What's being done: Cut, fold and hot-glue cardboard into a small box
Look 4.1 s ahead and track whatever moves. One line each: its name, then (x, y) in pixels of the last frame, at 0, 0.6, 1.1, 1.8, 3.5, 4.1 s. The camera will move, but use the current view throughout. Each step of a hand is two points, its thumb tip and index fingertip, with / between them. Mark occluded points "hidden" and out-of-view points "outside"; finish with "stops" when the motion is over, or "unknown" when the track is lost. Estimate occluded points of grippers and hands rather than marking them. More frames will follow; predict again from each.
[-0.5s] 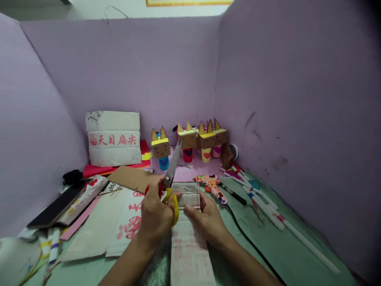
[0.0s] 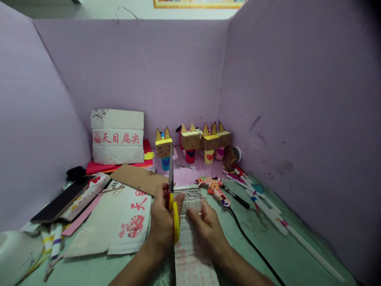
red and yellow scissors: (172, 199) (169, 200) (162, 203) (181, 199) (170, 201) (171, 199)
creased cardboard strip with plain white side: (186, 188) (187, 188) (186, 188) hidden (188, 222) (197, 232)
cardboard strip with red-printed side: (192, 240) (191, 242) (191, 242) (210, 205) hidden (186, 203)
left hand: (181, 192)/(174, 186) (180, 194)/(173, 192) (174, 194)/(166, 194) (199, 203)/(186, 194) (190, 207)/(184, 187) (178, 203)/(174, 192)
right hand: (187, 208)/(182, 201) (187, 211)/(183, 212) (176, 222)/(172, 217) unknown

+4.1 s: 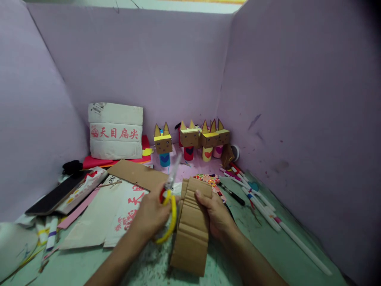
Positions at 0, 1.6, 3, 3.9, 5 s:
red and yellow scissors: (168, 195) (114, 209) stops
creased cardboard strip with plain white side: (193, 226) (179, 207) (157, 206) (167, 215) (183, 192)
left hand: (174, 198)/(171, 187) (174, 190)/(171, 191) (151, 171)/(151, 174) (165, 181)/(167, 183) (169, 212)/(171, 218)
right hand: (193, 192)/(190, 186) (184, 191)/(175, 192) (164, 228)/(151, 222) (161, 224)/(158, 206) (177, 195)/(176, 196)

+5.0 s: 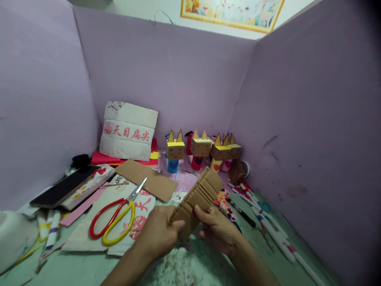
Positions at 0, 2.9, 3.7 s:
creased cardboard strip with plain white side: (197, 203) (183, 216) (192, 229)
left hand: (182, 224)/(183, 230) (173, 210)/(171, 210) (177, 237)/(177, 232)
right hand: (192, 206)/(188, 206) (201, 205)/(200, 197) (214, 230)/(215, 227)

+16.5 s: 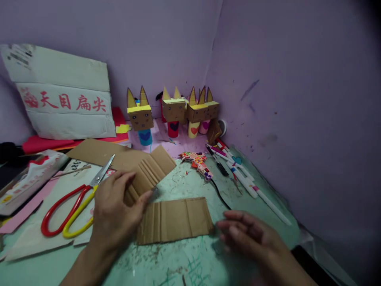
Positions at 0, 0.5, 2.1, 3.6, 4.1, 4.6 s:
red and yellow scissors: (80, 199) (80, 199) (50, 213) (146, 207) (149, 207) (151, 207)
creased cardboard strip with plain white side: (148, 175) (132, 179) stops
cardboard strip with red-printed side: (174, 220) (174, 220) (173, 167) (201, 159) stops
left hand: (147, 190)/(136, 174) (156, 228)/(160, 201) (82, 192)/(84, 193) (151, 219)/(155, 186) unknown

